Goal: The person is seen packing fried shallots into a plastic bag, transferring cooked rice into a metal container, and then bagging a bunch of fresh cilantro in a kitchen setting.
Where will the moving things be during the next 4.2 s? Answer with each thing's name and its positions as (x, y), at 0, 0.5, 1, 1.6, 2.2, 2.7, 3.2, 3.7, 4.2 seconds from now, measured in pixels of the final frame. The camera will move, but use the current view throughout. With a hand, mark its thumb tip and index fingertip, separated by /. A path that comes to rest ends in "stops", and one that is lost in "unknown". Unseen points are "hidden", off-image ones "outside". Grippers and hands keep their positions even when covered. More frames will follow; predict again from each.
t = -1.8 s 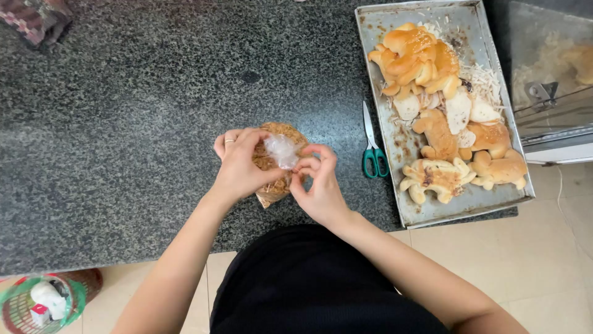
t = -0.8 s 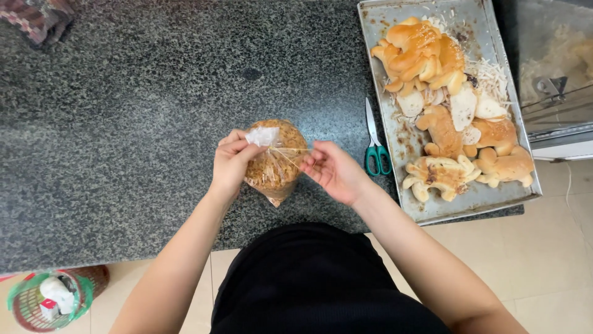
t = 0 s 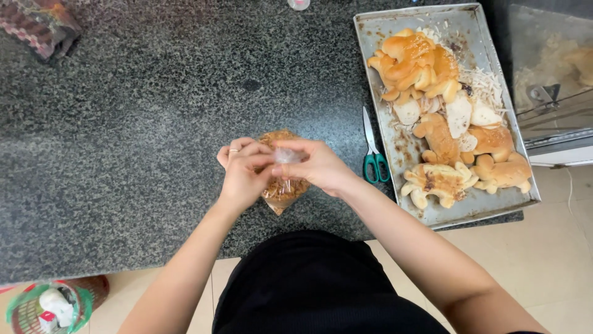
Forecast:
clear plastic bag of fried shallots: (282, 173) (279, 168) (279, 184) (436, 317) outside outside outside outside outside
left hand: (282, 165)/(280, 164) (286, 196)/(255, 139) (277, 207)/(240, 155) (396, 286)/(414, 264) outside outside outside outside outside
right hand: (273, 172)/(277, 141) (295, 173)/(298, 130) (291, 224)/(315, 158) outside/(459, 305) outside outside outside outside outside

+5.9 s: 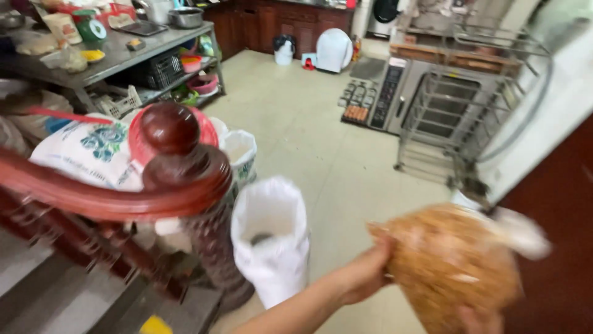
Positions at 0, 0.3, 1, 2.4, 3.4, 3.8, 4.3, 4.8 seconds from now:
clear plastic bag of fried shallots: (454, 264) (396, 136) (356, 47) outside outside outside outside outside
left hand: (382, 232)/(410, 245) (363, 128)/(370, 144) (324, 41)/(320, 44) outside outside outside outside outside

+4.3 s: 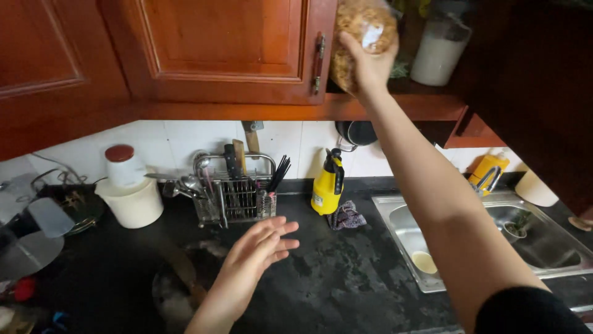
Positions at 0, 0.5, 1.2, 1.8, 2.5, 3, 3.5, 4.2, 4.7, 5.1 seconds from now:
clear plastic bag of fried shallots: (363, 39) (334, 56) hidden hidden hidden hidden hidden hidden hidden hidden
left hand: (276, 237)/(286, 222) (316, 235)/(326, 227) outside unknown
right hand: (346, 39)/(388, 32) (412, 114)/(441, 120) outside/(388, 327) unknown

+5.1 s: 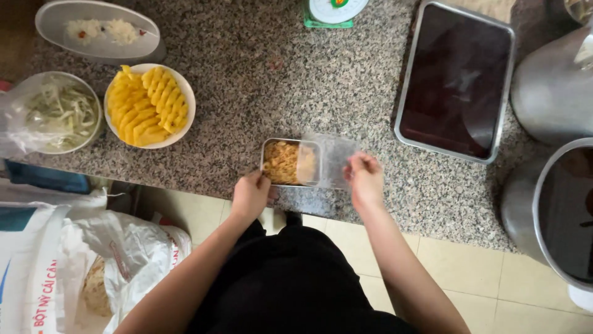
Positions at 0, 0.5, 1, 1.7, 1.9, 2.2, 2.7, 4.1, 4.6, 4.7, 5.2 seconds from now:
small rectangular metal container of fried shallots: (290, 162) (294, 163) (296, 165) (294, 165) (293, 166) (294, 165) (304, 163) outside stops
clear plastic lid: (328, 161) (301, 162) (298, 163) (295, 163) (294, 164) (293, 163) (303, 161) outside stops
oval metal pan with white shreds: (98, 32) (98, 32) (98, 32) (98, 32) (98, 32) (98, 32) (98, 32) (126, 53) (82, 17) (66, 7) (238, 116)
white plastic tub of grated cheese: hidden hidden hidden hidden hidden outside outside outside outside outside (361, 144)
left hand: (268, 182)/(267, 179) (266, 172)/(262, 168) (264, 163)/(264, 162) (267, 164)/(263, 150) (277, 168)/(285, 140) (292, 175)/(284, 141) (289, 187)/(293, 135) (84, 28)/(95, 33) (24, 9)/(38, 3) outside (170, 126)/(184, 112)
right hand: (356, 155)/(359, 155) (332, 155)/(334, 153) (326, 156)/(331, 152) (318, 158)/(322, 140) (306, 159)/(312, 137) (296, 162)/(311, 138) (313, 142)/(315, 128) outside outside outside (396, 188)/(382, 177)

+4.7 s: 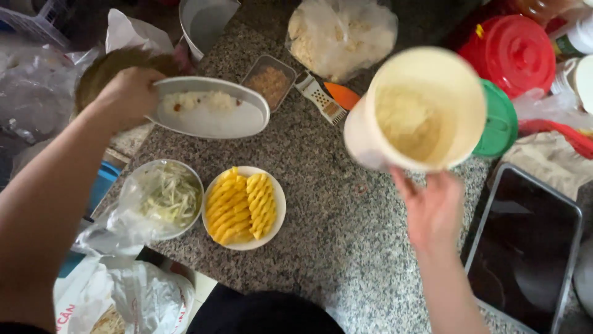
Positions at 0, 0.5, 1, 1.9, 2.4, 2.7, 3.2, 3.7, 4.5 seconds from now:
oval metal pan with white shreds: (208, 108) (331, 247) (358, 284) stops
white plastic tub of grated cheese: (417, 113) (438, 300) (456, 316) stops
left hand: (156, 97)/(167, 86) (268, 243)/(280, 227) (322, 313)/(313, 298) (318, 299)/(322, 288) (318, 301)/(322, 290) (318, 301)/(321, 290) (329, 305)/(337, 294) (345, 307)/(348, 301) (345, 306)/(352, 290)
right hand: (446, 165)/(437, 141) outside outside (336, 291)/(340, 291) (339, 293)/(343, 292) (333, 294)/(337, 293) (345, 307)/(352, 306) (354, 308)/(352, 311) (358, 314)/(358, 313)

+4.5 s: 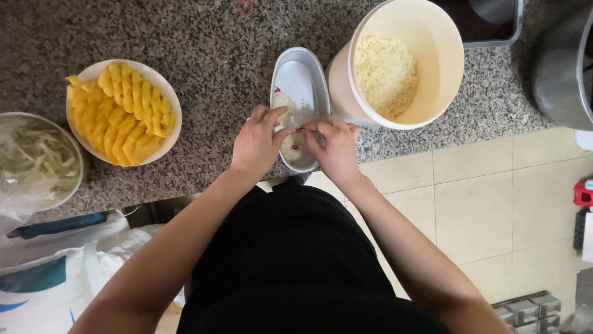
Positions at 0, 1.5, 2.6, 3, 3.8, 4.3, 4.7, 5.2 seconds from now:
left hand: (291, 135)/(288, 116) (287, 141)/(288, 138) (296, 146)/(292, 139) (299, 147)/(294, 143) (286, 140)/(286, 138) (300, 131)/(295, 130) (300, 132)/(295, 132) (297, 133)/(295, 127)
right hand: (302, 133)/(303, 132) (392, 167)/(392, 169) (329, 158)/(330, 158) (311, 155)/(314, 155) (319, 155)/(321, 153) (343, 160)/(343, 158) stops

